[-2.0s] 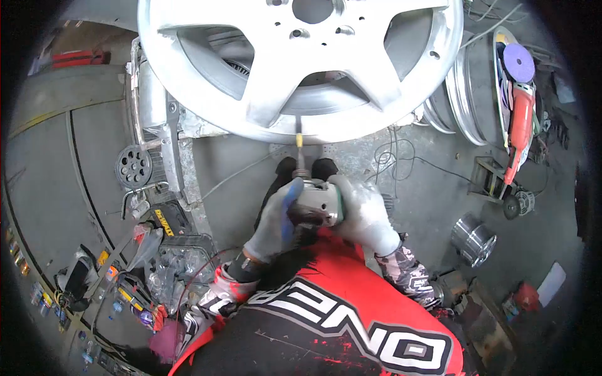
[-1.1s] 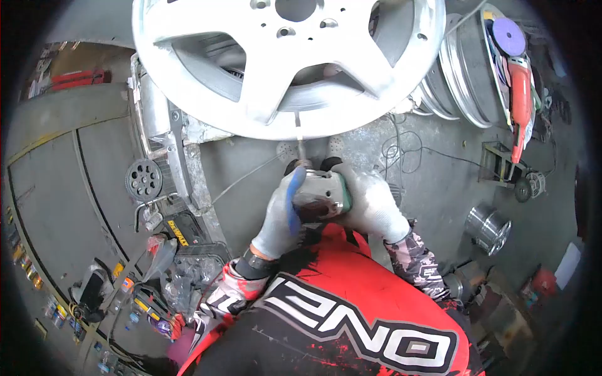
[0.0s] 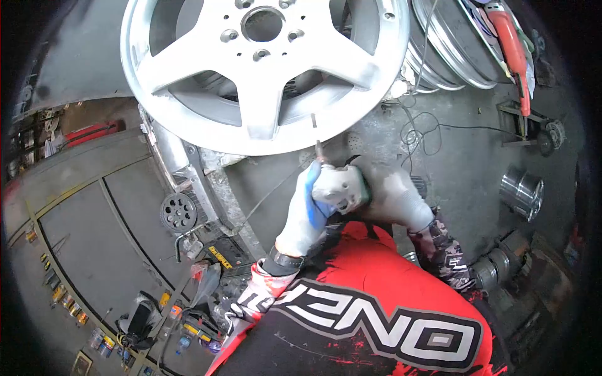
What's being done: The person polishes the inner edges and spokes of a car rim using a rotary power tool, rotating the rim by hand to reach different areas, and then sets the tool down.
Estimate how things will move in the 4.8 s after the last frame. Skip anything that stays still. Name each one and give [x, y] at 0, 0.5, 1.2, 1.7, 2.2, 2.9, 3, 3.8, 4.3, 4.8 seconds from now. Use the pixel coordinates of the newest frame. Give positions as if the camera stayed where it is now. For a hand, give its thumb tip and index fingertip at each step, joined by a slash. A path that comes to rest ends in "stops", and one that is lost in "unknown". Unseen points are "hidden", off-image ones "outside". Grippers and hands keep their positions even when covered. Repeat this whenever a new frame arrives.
green angle grinder with long sanding bit: [346, 188] [339, 196] [319, 206] [371, 186] [324, 207] [341, 203] [332, 206] [373, 191] [334, 206] [390, 184]
left hand: [308, 162]/[330, 161] [305, 174]/[327, 172] [284, 186]/[310, 183] [340, 171]/[361, 166] [293, 192]/[316, 184] [313, 188]/[338, 183] [300, 192]/[327, 186] [347, 181]/[367, 175] [306, 197]/[323, 185] [362, 176]/[376, 169]
right hand: [353, 204]/[356, 168] [347, 207]/[351, 179] [333, 212]/[333, 188] [376, 197]/[378, 165] [334, 212]/[333, 187] [351, 207]/[349, 180] [341, 209]/[339, 183] [378, 196]/[376, 167] [343, 211]/[337, 183] [392, 188]/[390, 162]

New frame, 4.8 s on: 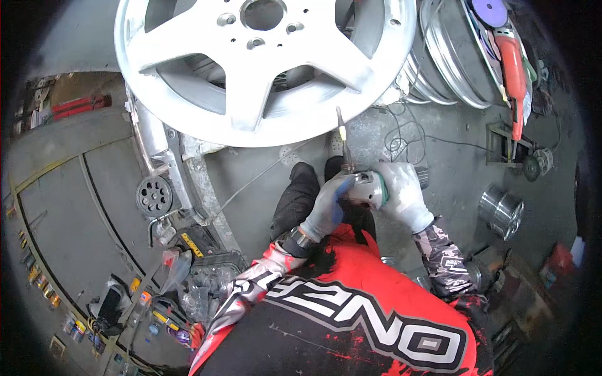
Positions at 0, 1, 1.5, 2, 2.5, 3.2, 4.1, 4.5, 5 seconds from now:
green angle grinder with long sanding bit: [371, 190] [382, 184] [340, 197] [370, 189] [383, 185] [370, 191] [322, 203] [328, 208] [293, 217]
left hand: [343, 179]/[358, 173] [356, 175]/[370, 168] [313, 189]/[329, 177] [347, 181]/[362, 171] [356, 173]/[371, 167] [346, 182]/[358, 172] [305, 207]/[310, 189] [310, 207]/[319, 188] [268, 217]/[281, 200]
right hand: [372, 194]/[373, 168] [382, 187]/[381, 162] [344, 201]/[339, 172] [372, 193]/[369, 165] [380, 190]/[380, 164] [368, 195]/[364, 169] [328, 205]/[320, 180] [332, 210]/[330, 186] [294, 219]/[291, 195]

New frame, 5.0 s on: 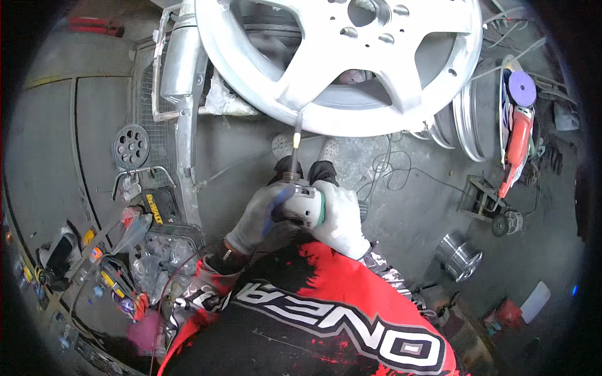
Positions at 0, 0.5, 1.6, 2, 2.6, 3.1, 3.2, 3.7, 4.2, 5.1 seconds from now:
green angle grinder with long sanding bit: [309, 207] [309, 208] [333, 209] [350, 206] [332, 203] [370, 203] [357, 202] [351, 203] [324, 201] [298, 202]
left hand: [286, 200]/[299, 186] [297, 214]/[295, 186] [325, 206]/[332, 190] [332, 188]/[345, 186] [316, 197]/[325, 185] [353, 183]/[363, 181] [340, 183]/[351, 182] [333, 184]/[344, 180] [313, 198]/[317, 179] [276, 164]/[300, 174]
right hand: [307, 209]/[314, 185] [309, 211]/[317, 188] [333, 213]/[341, 188] [349, 212]/[357, 186] [332, 207]/[338, 182] [364, 209]/[374, 184] [354, 209]/[364, 183] [349, 208]/[359, 184] [328, 207]/[336, 178] [307, 209]/[318, 191]

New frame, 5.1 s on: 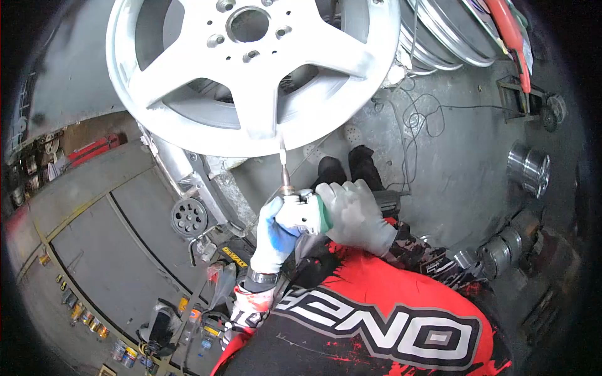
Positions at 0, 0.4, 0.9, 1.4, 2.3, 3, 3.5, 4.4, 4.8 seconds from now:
green angle grinder with long sanding bit: [311, 214] [313, 213] [327, 194] [331, 190] [352, 175] [372, 168] [361, 177] [337, 183] [374, 169]
right hand: [326, 215]/[326, 196] [325, 216]/[325, 191] [342, 205]/[341, 177] [344, 205]/[344, 172] [364, 189]/[362, 157] [383, 177]/[379, 148] [376, 185]/[370, 158] [361, 190]/[349, 162] [387, 178]/[383, 146]

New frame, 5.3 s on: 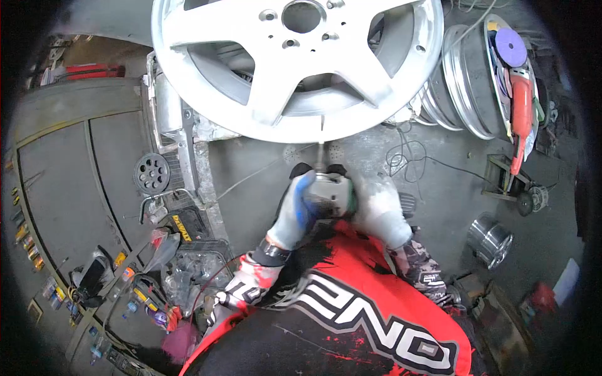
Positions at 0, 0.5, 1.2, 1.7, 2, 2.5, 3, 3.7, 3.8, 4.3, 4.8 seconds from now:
green angle grinder with long sanding bit: [337, 196] [310, 199] [308, 205] [397, 199] [469, 198] [491, 166] [483, 131] [488, 181] [489, 177] [494, 102] hidden
silver five-spoke car rim: [302, 17] [302, 17] [302, 17] [302, 17] [302, 17] [302, 17] [302, 17] [305, 33] [306, 34] [312, 47] [309, 21]
left hand: [306, 171]/[331, 173] [280, 178]/[308, 178] [280, 187]/[306, 184] [380, 190]/[392, 180] [428, 228]/[427, 165] [458, 205]/[452, 161] [406, 130]/[399, 113] outside outside [217, 91]/[211, 91] outside
right hand: [348, 204]/[349, 178] [325, 206]/[324, 180] [327, 205]/[322, 184] [383, 212]/[397, 179] [437, 227]/[452, 175] [510, 178]/[503, 134] [513, 135]/[489, 101] [513, 201]/[503, 153] [515, 197]/[505, 148] [531, 131]/[505, 69] unknown

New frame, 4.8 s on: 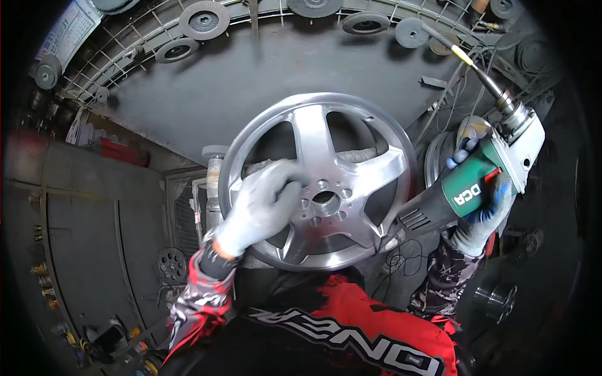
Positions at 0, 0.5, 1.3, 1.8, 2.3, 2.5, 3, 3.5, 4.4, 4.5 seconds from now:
green angle grinder with long sanding bit: [475, 179] [390, 197] [387, 190] [382, 187] [380, 187] [390, 191] [387, 196] [383, 194] [372, 197] [370, 195]
left hand: [296, 188]/[304, 180] [400, 163]/[401, 164] [395, 161]/[380, 154] [388, 154]/[379, 147] [382, 161]/[385, 144] [392, 167]/[394, 154] [399, 171]/[379, 163] [390, 167]/[390, 157] [390, 161]/[372, 165] [387, 160]/[369, 162]
right hand: [502, 176]/[479, 136] [413, 178]/[392, 165] [406, 166]/[392, 149] [402, 163]/[382, 152] [398, 161]/[381, 151] [406, 167]/[393, 153] [409, 173]/[394, 155] [404, 171]/[387, 155] [395, 176]/[383, 158] [393, 174]/[380, 158]

